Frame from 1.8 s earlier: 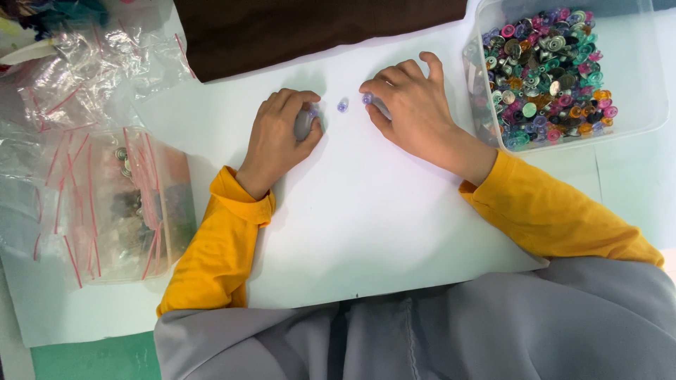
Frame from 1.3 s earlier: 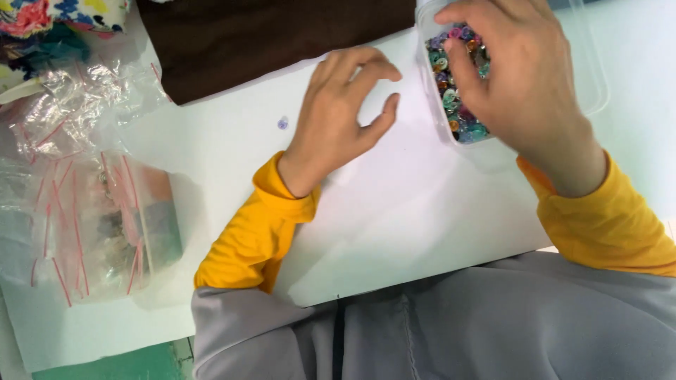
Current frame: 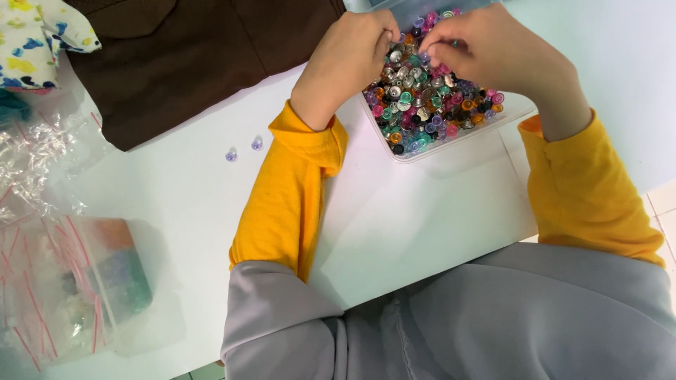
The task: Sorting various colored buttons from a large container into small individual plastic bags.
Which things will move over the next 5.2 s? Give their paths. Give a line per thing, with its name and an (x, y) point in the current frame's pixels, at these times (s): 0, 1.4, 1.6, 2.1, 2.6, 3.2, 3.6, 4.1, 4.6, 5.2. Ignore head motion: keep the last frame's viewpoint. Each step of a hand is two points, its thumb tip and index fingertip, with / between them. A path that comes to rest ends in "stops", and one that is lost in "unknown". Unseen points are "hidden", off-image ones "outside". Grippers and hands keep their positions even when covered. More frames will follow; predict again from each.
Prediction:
purple translucent button: hidden hidden (318, 57) (276, 142) (301, 136) (295, 137) (282, 141) stops
purple translucent button: (425, 57) hidden (355, 70) (315, 137) (313, 134) (303, 130) stops
left hand: (381, 34)/(396, 40) (390, 32)/(396, 29) (300, 62)/(311, 61) (257, 159)/(252, 154) (279, 153)/(276, 145) (281, 154)/(270, 148) (283, 134)/(281, 132) (397, 70)/(415, 57) (388, 63)/(401, 51) (412, 18)/(422, 2)
right hand: (437, 48)/(429, 65) (415, 2)/(421, 21) (342, 84)/(340, 52) (310, 143)/(302, 140) (309, 140)/(296, 119) (308, 146)/(295, 123) (335, 141)/(319, 135) (447, 55)/(426, 46) (437, 66)/(429, 57) (431, 49)/(427, 41)

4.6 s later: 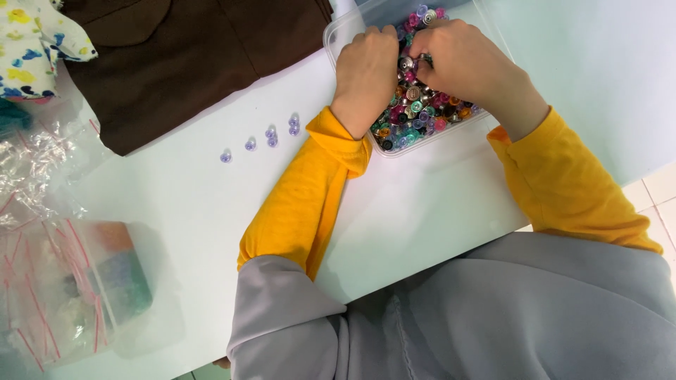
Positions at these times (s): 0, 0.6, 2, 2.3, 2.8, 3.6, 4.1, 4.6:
purple translucent button: hidden hidden (219, 151) (205, 177) (210, 172) (216, 174) (219, 172) (255, 153)
left hand: (375, 63)/(387, 51) (393, 18)/(402, 2) (224, 153)/(219, 148) (208, 182)/(206, 170) (213, 181)/(196, 162) (223, 181)/(209, 152) (218, 176)/(215, 160) (217, 174)/(205, 156)
right hand: (422, 65)/(414, 56) (414, 48)/(409, 40) (264, 160)/(266, 158) (254, 165)/(244, 158) (245, 153)/(234, 143) (252, 153)/(239, 145) (251, 155)/(239, 145) (244, 146)/(223, 121)

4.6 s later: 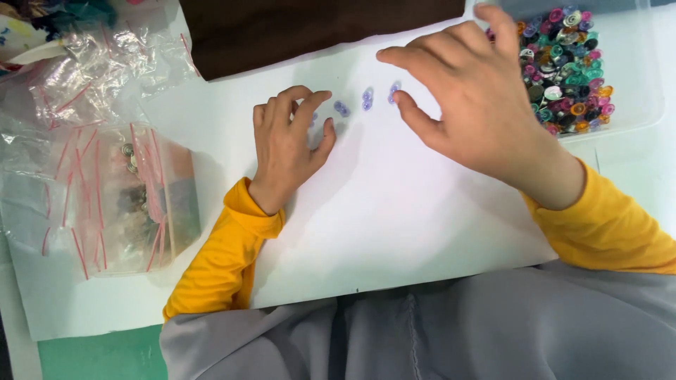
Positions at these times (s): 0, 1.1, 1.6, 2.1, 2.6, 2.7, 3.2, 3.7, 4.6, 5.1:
purple translucent button: hidden hidden hidden hidden hidden hidden (555, 25) (526, 14) (276, 121) (279, 123)
purple translucent button: hidden hidden hidden hidden hidden hidden hidden (580, 17) (291, 108) (278, 113)
handful of metal buttons: hidden (567, 63) (606, 23) (594, 29) (590, 31) (598, 27) hidden hidden hidden hidden
left hand: (328, 117)/(326, 95) (513, 79)/(524, 72) (552, 32)/(571, 18) (579, 28)/(568, 36) (572, 23)/(558, 32) (570, 23)/(564, 31) (563, 31)/(579, 16) (534, 26)/(542, 6) (276, 132)/(264, 109) (278, 134)/(267, 110)
right hand: (395, 89)/(385, 58) (556, 78)/(550, 62) (602, 40)/(590, 6) (598, 46)/(579, 8) (587, 41)/(577, 12) (590, 36)/(587, 12) (561, 86)/(549, 76) (570, 27)/(565, 19) (296, 109)/(288, 102) (286, 111)/(281, 110)

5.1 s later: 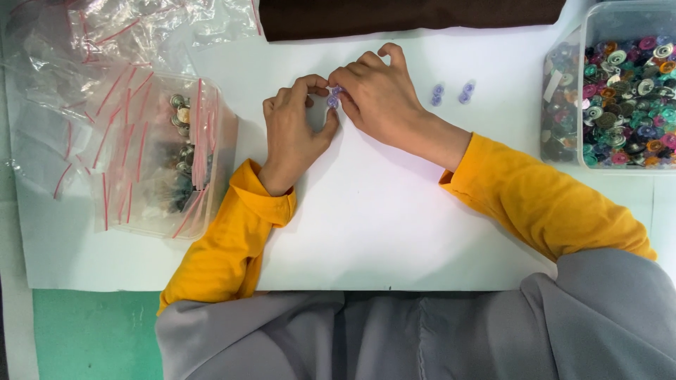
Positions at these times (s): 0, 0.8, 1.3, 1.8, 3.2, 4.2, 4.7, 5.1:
small clear zip bag: hidden (236, 50) (264, 66) (309, 93) (333, 113) (339, 117) (339, 118) (313, 102)
left hand: (331, 113)/(326, 86) (271, 68)/(260, 50) (282, 73)/(278, 81) (335, 112)/(332, 112) (363, 119)/(328, 90) (366, 126)/(334, 91) (363, 122)/(338, 88) (341, 102)/(304, 75)
right hand: (343, 91)/(337, 88) (368, 79)/(363, 70) (386, 58)/(381, 51) (374, 72)/(367, 83) (359, 118)/(354, 116) (362, 106)/(366, 105) (350, 111)/(360, 108) (353, 68)/(350, 77)

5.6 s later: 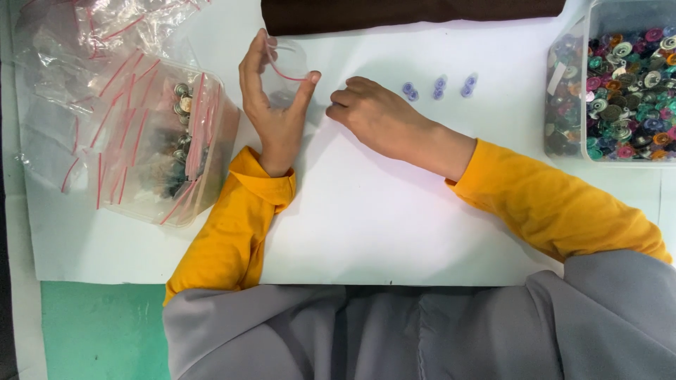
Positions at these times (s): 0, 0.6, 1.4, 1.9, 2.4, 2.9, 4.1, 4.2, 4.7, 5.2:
purple translucent button: hidden hidden (373, 84) (357, 93) hidden hidden hidden hidden hidden hidden
purple translucent button: (408, 89) (408, 89) (408, 89) (408, 89) (404, 93) (401, 96) (356, 101) hidden hidden hidden
small clear zip bag: (283, 68) (330, 106) (317, 105) (344, 122) (331, 113) (322, 97) (342, 113) (343, 112) (331, 89) (313, 83)
left hand: (312, 70)/(258, 38) (363, 110)/(323, 64) (297, 104)/(339, 62) (340, 134)/(369, 92) (316, 108)/(360, 76) (310, 97)/(339, 56) (378, 130)/(349, 72) (377, 127)/(346, 69) (352, 98)/(320, 51) (334, 89)/(293, 45)
right hand: (357, 109)/(345, 119) (349, 84)/(331, 79) (376, 89)/(365, 83) (356, 100)/(347, 85) (385, 63)/(375, 57) (402, 99)/(397, 100) (359, 105)/(349, 91) (367, 97)/(360, 87) (376, 120)/(376, 110) (444, 107)/(435, 88)

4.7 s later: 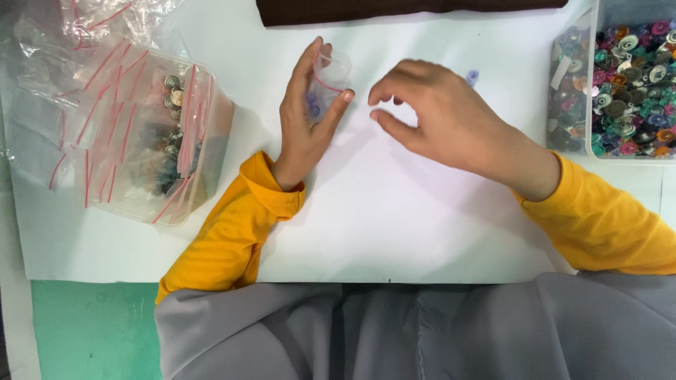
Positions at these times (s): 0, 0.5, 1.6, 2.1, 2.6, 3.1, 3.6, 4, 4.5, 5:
purple translucent button: hidden hidden (437, 74) (430, 88) (424, 98) (474, 60) hidden hidden hidden hidden
purple translucent button: (473, 75) (473, 75) (473, 75) (473, 75) hidden hidden hidden hidden (469, 76) (463, 87)
purple translucent button: hidden hidden (434, 83) (428, 93) (423, 100) (463, 60) hidden hidden hidden hidden
small clear zip bag: (326, 82) (307, 76) (301, 77) (332, 104) (358, 103) (434, 86) (414, 73) (414, 65) (423, 92) (424, 95)
left hand: (348, 92)/(315, 42) (329, 83)/(287, 36) (321, 83)/(282, 38) (361, 119)/(317, 64) (382, 113)/(355, 74) (459, 105)/(442, 47) (451, 88)/(414, 29) (443, 85)/(415, 24) (458, 117)/(441, 52) (456, 116)/(442, 53)
right hand: (373, 115)/(373, 105) (443, 101)/(433, 81) (351, 120)/(337, 124) (353, 82)/(345, 61) (431, 97)/(424, 100) (464, 63)/(451, 49) (494, 41)/(478, 30) (483, 100)/(466, 99) (456, 84)/(455, 69) (448, 94)/(455, 85)

